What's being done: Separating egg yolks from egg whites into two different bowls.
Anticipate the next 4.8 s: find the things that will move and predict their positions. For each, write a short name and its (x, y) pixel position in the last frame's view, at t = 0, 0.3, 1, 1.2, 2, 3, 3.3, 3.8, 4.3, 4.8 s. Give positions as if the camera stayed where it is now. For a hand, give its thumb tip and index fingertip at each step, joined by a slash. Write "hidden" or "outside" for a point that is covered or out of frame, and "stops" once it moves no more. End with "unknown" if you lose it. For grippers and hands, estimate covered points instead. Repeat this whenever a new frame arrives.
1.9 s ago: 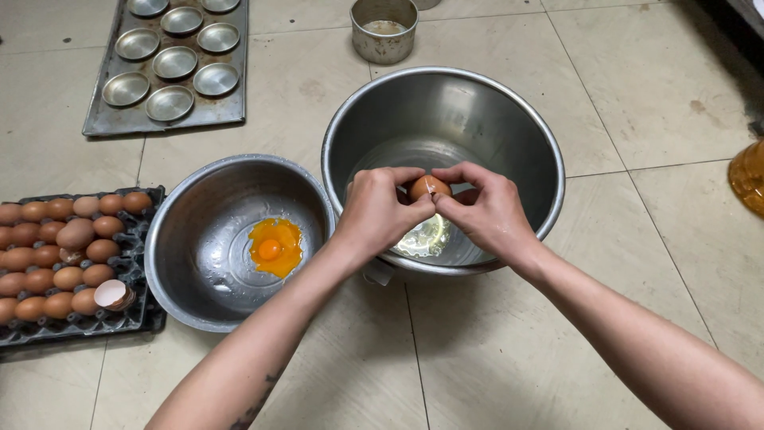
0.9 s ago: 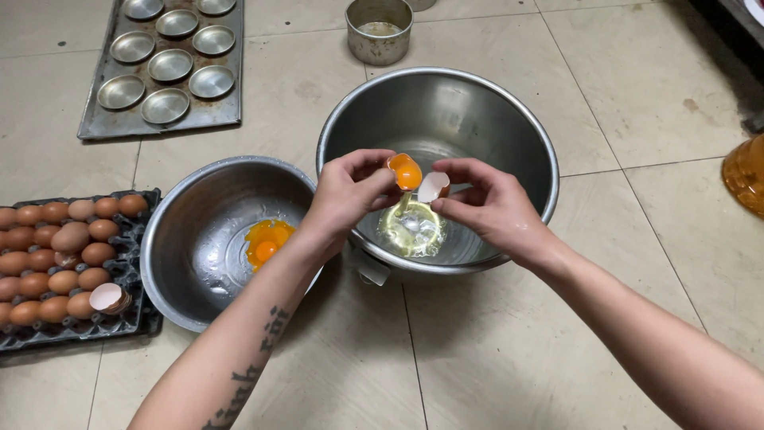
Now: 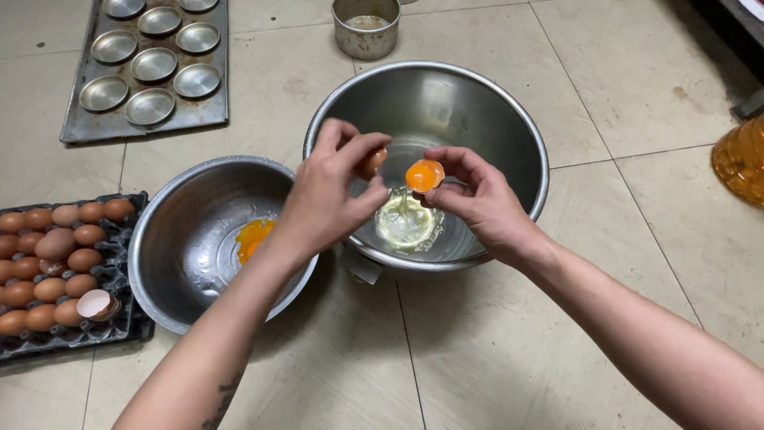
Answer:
brown egg: (423, 176) (410, 173) (403, 177) (413, 182) (428, 169) (435, 167) (409, 179) (378, 173) (356, 156) (231, 228)
left hand: (377, 182)/(387, 138) (400, 187)/(405, 151) (398, 189)/(404, 149) (386, 185)/(398, 145) (387, 224)/(409, 166) (393, 206)/(403, 160) (402, 197)/(407, 154) (379, 190)/(389, 144) (354, 171)/(358, 131) (232, 235)/(236, 213)
right hand: (430, 192)/(428, 155) (427, 190)/(423, 155) (415, 200)/(408, 163) (417, 201)/(413, 162) (436, 180)/(427, 147) (443, 178)/(438, 144) (428, 193)/(419, 153) (437, 200)/(429, 157) (433, 205)/(423, 169) (421, 211)/(410, 181)

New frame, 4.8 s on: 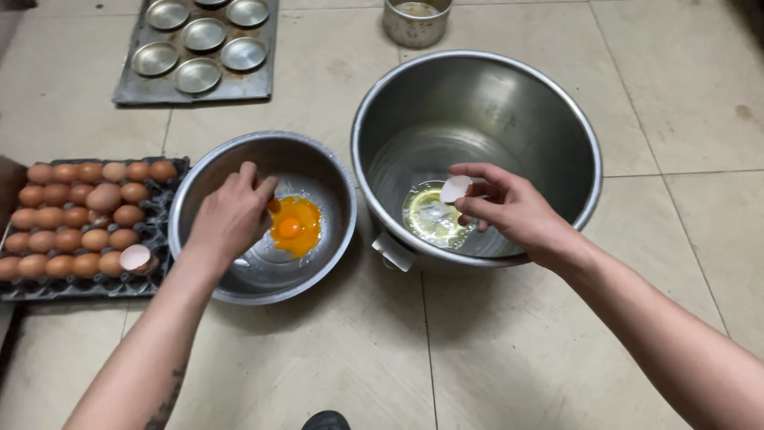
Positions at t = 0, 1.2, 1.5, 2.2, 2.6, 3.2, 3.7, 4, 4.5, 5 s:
brown egg: (272, 203) (119, 175) (125, 256) hidden hidden (116, 261) stops
brown egg: (162, 171) (162, 171) (162, 171) (152, 158) (146, 149) (326, 186) (419, 224) (417, 222) stops
left hand: (265, 211)/(272, 189) (137, 184)/(107, 162) (132, 263)/(115, 248) (164, 167)/(174, 158) (156, 165)/(158, 142) (330, 195)/(337, 161) (416, 260)/(436, 222) (415, 255)/(435, 219) stops
right hand: (460, 203)/(450, 173) (388, 188)/(375, 161) (320, 188)/(307, 170) (388, 132)/(380, 124) (419, 129)/(409, 120) (437, 204)/(423, 190) (424, 265)/(417, 241) stops

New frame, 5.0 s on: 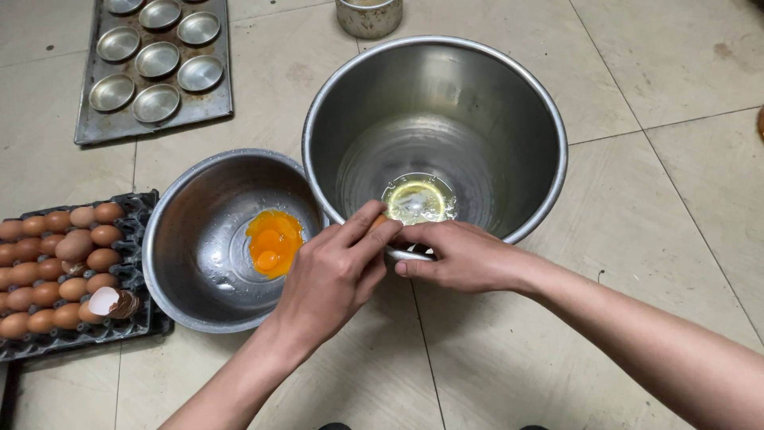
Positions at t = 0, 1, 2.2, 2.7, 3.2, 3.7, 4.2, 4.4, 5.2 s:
brown egg: (378, 225) (376, 225) (414, 182) (410, 183) (413, 178) (402, 163) (405, 163) (407, 165) (412, 164)
left hand: (383, 259)/(395, 221) (378, 268)/(393, 223) (409, 194)/(412, 162) (411, 196)/(409, 165) (412, 187)/(406, 159) (382, 161)/(397, 150) (384, 160)/(395, 145) (399, 172)/(397, 137) (396, 184)/(403, 141)
right hand: (399, 268)/(389, 241) (399, 268)/(388, 239) (415, 204)/(409, 160) (418, 195)/(412, 161) (422, 184)/(420, 157) (445, 165)/(434, 130) (422, 195)/(425, 153) (415, 194)/(427, 152) (425, 185)/(430, 138)

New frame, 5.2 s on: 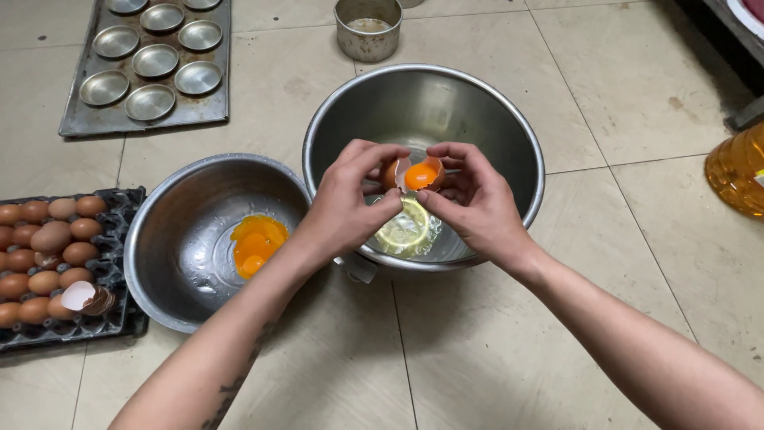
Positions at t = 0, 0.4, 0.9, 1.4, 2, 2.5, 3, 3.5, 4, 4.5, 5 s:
brown egg: (414, 174) (398, 170) (413, 183) (408, 180) (384, 169) (384, 164) (324, 141) (222, 225) (348, 173) (322, 184) (67, 265)
left hand: (398, 192)/(407, 153) (392, 188)/(399, 149) (403, 196)/(413, 151) (393, 198)/(404, 157) (380, 186)/(388, 146) (379, 182)/(387, 143) (312, 147)/(319, 123) (234, 235)/(246, 194) (348, 192)/(339, 151) (332, 206)/(324, 160) (86, 276)/(67, 265)
right hand: (423, 195)/(430, 152) (428, 198)/(431, 155) (411, 205)/(419, 168) (414, 202)/(420, 158) (426, 196)/(440, 136) (416, 210)/(422, 142) (422, 202)/(432, 161) (434, 202)/(434, 173) (409, 213)/(403, 175) (382, 215)/(372, 156) (341, 213)/(323, 181)

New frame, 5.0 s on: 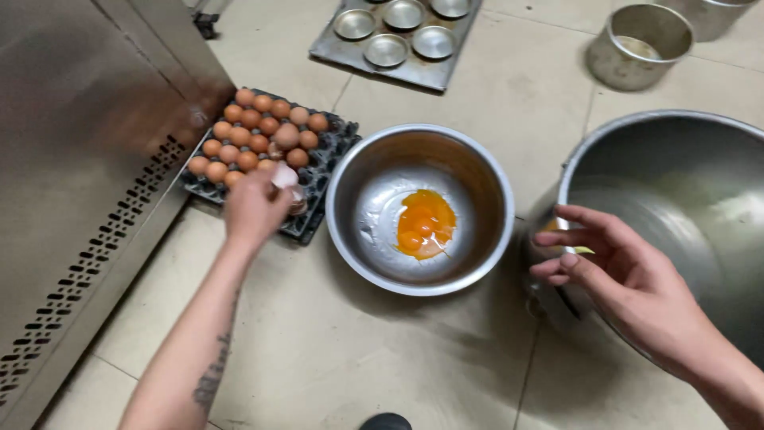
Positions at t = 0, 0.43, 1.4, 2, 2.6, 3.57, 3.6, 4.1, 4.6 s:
brown egg: (284, 177) (275, 195) stops
pale brown egg: (286, 136) (276, 132) (567, 229) (672, 328) (669, 322) (694, 316) (700, 317) (637, 282) (703, 281)
left hand: (290, 191)/(280, 175) (285, 149)/(276, 125) (532, 226)/(554, 187) (594, 339)/(650, 320) (595, 339)/(643, 317) (610, 332)/(670, 310) (613, 332)/(675, 310) (612, 272)/(627, 246) (681, 277)/(676, 244)
right hand: (572, 256)/(558, 210) (565, 225)/(554, 194) (649, 289)/(630, 259) (595, 341)/(585, 310) (597, 339)/(585, 312) (600, 338)/(584, 305) (600, 338)/(584, 304) (650, 308)/(648, 257) (677, 289)/(676, 244)

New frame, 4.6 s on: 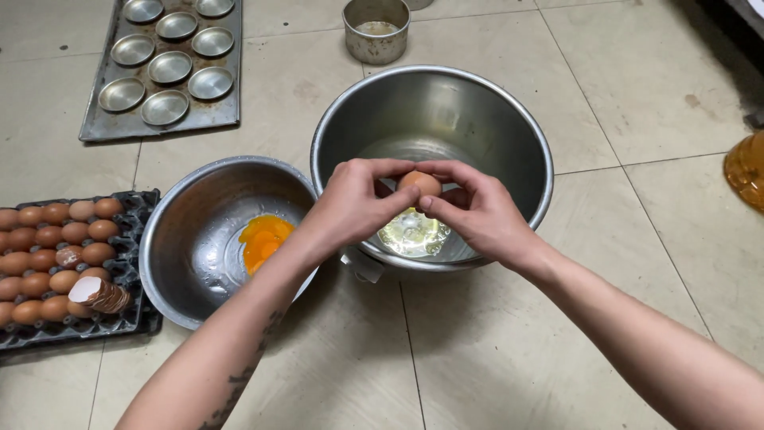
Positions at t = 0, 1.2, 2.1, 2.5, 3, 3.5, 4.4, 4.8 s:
pale brown egg: (419, 188) (417, 195) (394, 170) (395, 180) (410, 186) (417, 184) (400, 177) (406, 183)
left hand: (419, 190)/(416, 168) (415, 198)/(405, 177) (374, 157)/(386, 167) (380, 164)/(393, 169) (394, 167)/(402, 168) (377, 172)/(383, 141) (390, 162)/(398, 159) (401, 175)/(401, 149)
right hand: (424, 200)/(416, 168) (423, 199)/(424, 177) (449, 175)/(434, 163) (445, 180)/(430, 162) (428, 200)/(419, 171) (432, 195)/(421, 166) (434, 194)/(428, 162) (420, 201)/(409, 172)

